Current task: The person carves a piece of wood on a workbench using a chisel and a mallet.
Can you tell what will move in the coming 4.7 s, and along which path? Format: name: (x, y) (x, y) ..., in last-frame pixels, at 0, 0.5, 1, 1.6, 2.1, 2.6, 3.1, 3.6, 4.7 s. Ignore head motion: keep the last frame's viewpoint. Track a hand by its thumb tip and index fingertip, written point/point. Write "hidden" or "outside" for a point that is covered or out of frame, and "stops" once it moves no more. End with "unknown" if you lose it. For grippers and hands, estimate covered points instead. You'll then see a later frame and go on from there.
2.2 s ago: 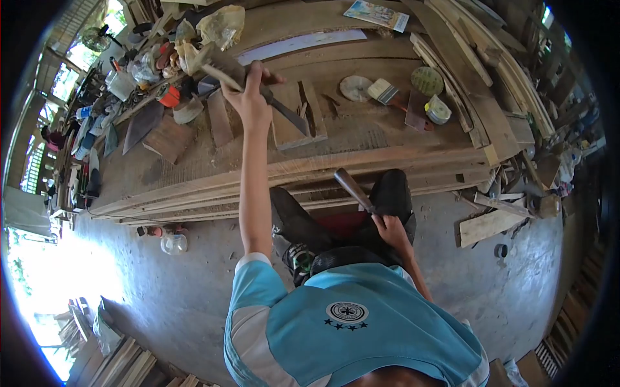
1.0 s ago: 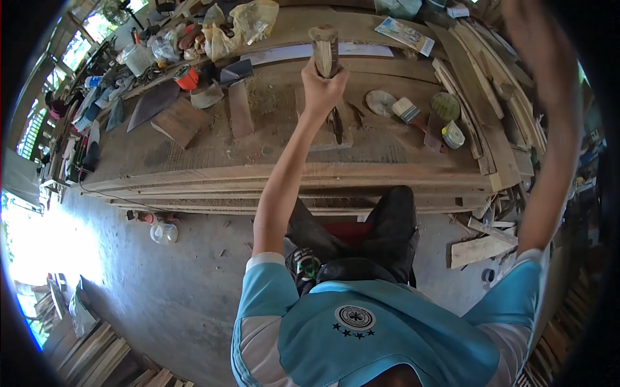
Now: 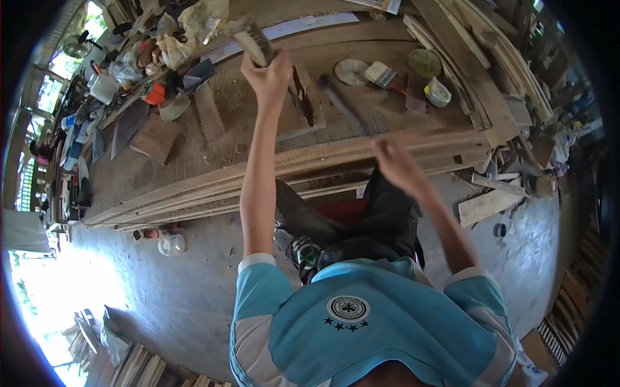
wooden-handled chisel: (270, 65) (257, 76) (255, 81) (239, 124) (254, 74) (240, 87) (250, 75) (248, 81) (240, 102)
dark club-shaped mallet: (356, 118) (340, 135) (340, 134) (336, 127) (336, 126) (338, 123) hidden hidden (354, 141)
left hand: (281, 50)/(275, 58) (266, 58)/(258, 59) (261, 64)/(248, 62) (226, 109)/(220, 123) (265, 58)/(257, 58) (247, 70)/(236, 71) (259, 60)/(255, 65) (256, 63)/(249, 68) (238, 82)/(229, 89)
right hand: (374, 141)/(379, 160) (351, 158)/(360, 174) (352, 156)/(359, 169) (347, 144)/(357, 158) (350, 145)/(355, 161) (352, 143)/(360, 162) outside/(311, 4) outside (364, 160)/(366, 182)

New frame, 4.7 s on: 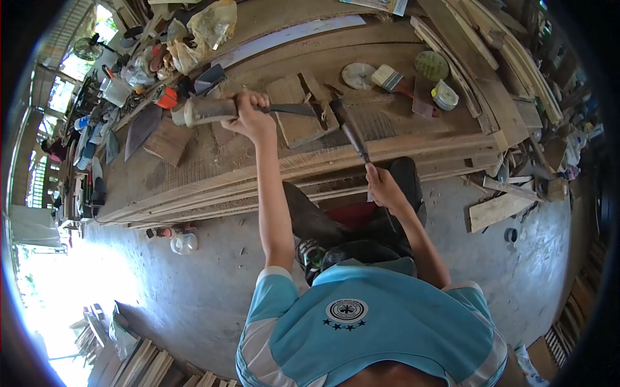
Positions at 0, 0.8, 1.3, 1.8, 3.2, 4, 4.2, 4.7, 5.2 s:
wooden-handled chisel: (246, 109) (263, 82) (264, 81) (253, 92) (240, 69) (265, 38) (255, 39) (254, 47) (265, 40)
dark club-shaped mallet: (359, 145) hidden hidden (351, 93) (372, 142) (371, 141) (370, 139) (370, 138) (357, 9)
left hand: (243, 90)/(235, 97) (267, 67)/(261, 72) (269, 66)/(265, 71) (258, 76)/(248, 78) (249, 52)/(238, 54) (273, 22)/(268, 31) (260, 23)/(255, 30) (257, 30)/(255, 38) (273, 20)/(269, 29)
right hand: (369, 164)/(371, 186) outside outside (373, 116)/(389, 140) (382, 165)/(378, 179) (383, 165)/(382, 179) (384, 166)/(382, 179) (383, 166)/(382, 179) (386, 45)/(393, 69)

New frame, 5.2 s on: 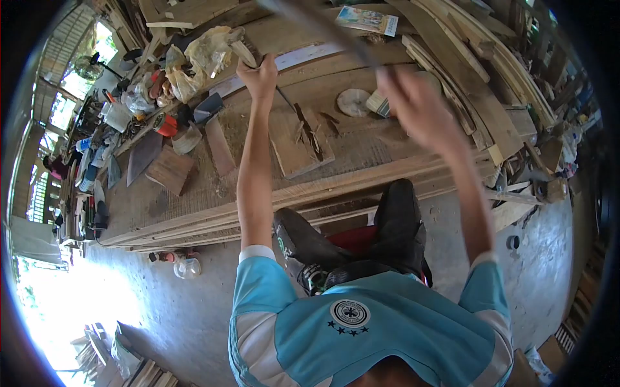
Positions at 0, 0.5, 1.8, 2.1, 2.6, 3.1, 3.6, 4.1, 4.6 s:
wooden-handled chisel: (262, 73) (258, 77) hidden (273, 65) (257, 80) (250, 86) (251, 83) (277, 57) (272, 65)
dark club-shaped mallet: (349, 44) (275, 5) hidden hidden (336, 106) (332, 130) (327, 128) stops
right hand: (378, 80)/(386, 102) (310, 28)/(337, 39) unknown

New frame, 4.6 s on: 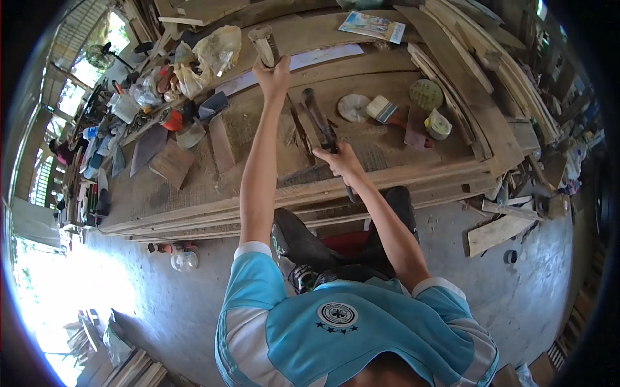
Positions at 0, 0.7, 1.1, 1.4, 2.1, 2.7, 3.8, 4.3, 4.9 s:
wooden-handled chisel: (273, 68) (291, 65) (292, 67) (290, 67) (290, 68) (290, 66) (292, 69) (299, 66) (300, 63)
dark club-shaped mallet: (325, 131) (324, 33) (336, 39) (355, 92) (376, 177) (454, 196) (453, 306) (295, 190) (280, 189)
left hand: (284, 58)/(278, 63) (303, 58)/(296, 63) (303, 59)/(296, 64) (303, 61)/(295, 67) (302, 59)/(295, 63) (303, 59)/(297, 62) (305, 60)/(299, 68) (322, 64)/(309, 68) (316, 64)/(305, 72)
right hand: (318, 150)/(327, 156) (350, 52)/(373, 72) (357, 50)/(375, 68) (419, 41)/(421, 74) (384, 204)/(382, 220) (408, 216)/(394, 222) (370, 280)/(357, 284) (315, 200)/(297, 167) (311, 196)/(292, 168)

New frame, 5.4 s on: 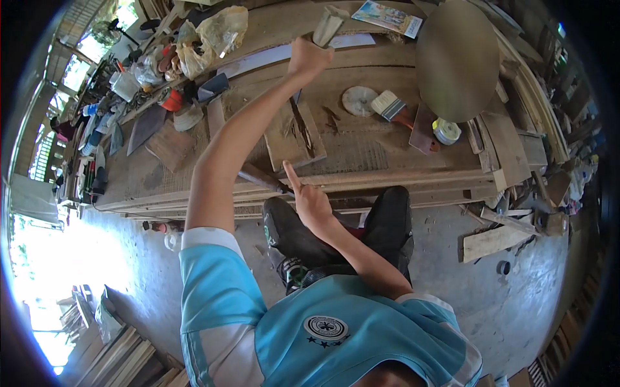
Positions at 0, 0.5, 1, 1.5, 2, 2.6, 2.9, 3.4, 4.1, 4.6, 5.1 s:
wooden-handled chisel: (312, 53) (294, 49) (260, 62) (245, 67) (231, 108) (247, 76) (263, 70) (284, 65) (284, 65) (312, 59) (307, 54)
dark club-shaped mallet: (271, 183) (275, 183) (273, 185) (281, 189) (272, 187) (274, 185) (289, 188) (308, 133) (346, 32) (315, 175) (315, 178)
left hand: (332, 53)/(321, 61) (314, 49)/(306, 56) (278, 47)/(272, 57) (257, 48)/(251, 58) (235, 90)/(225, 97) (258, 58)/(251, 65) (278, 54)/(270, 62) (299, 52)/(295, 57) (301, 58)/(296, 61) (332, 56)/(324, 58) (328, 53)/(319, 58)
right hand: (305, 195)/(292, 162) (306, 193)/(294, 161) (306, 196)/(292, 161) (308, 196)/(291, 163) (307, 191)/(290, 165) (307, 197)/(291, 164) (303, 204)/(300, 178) outside (375, 53)/(392, 70) (334, 195)/(346, 196) (332, 198)/(343, 199)

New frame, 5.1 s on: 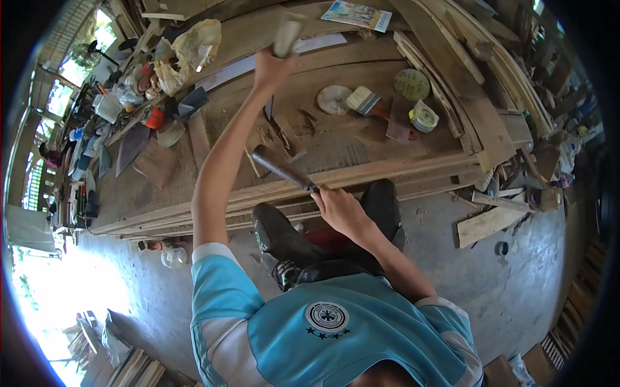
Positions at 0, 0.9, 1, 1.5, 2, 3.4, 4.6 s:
wooden-handled chisel: (277, 60) (243, 73) (239, 75) (258, 69) (270, 68) (255, 71) (250, 57)
dark club-shaped mallet: (296, 179) (291, 177) (291, 178) (334, 133) (275, 119) (287, 187) (286, 179)
left hand: (297, 56)/(288, 62) (255, 59)/(249, 72) (250, 61)/(244, 74) (270, 58)/(264, 67) (282, 62)/(275, 63) (277, 60)/(266, 65) (273, 44)/(266, 52)
right hand: (314, 197)/(326, 197) (310, 198)/(322, 198) (311, 198)/(323, 200) (348, 157)/(356, 171) (304, 127)/(323, 138) (314, 208)/(303, 184) (312, 200)/(301, 175)

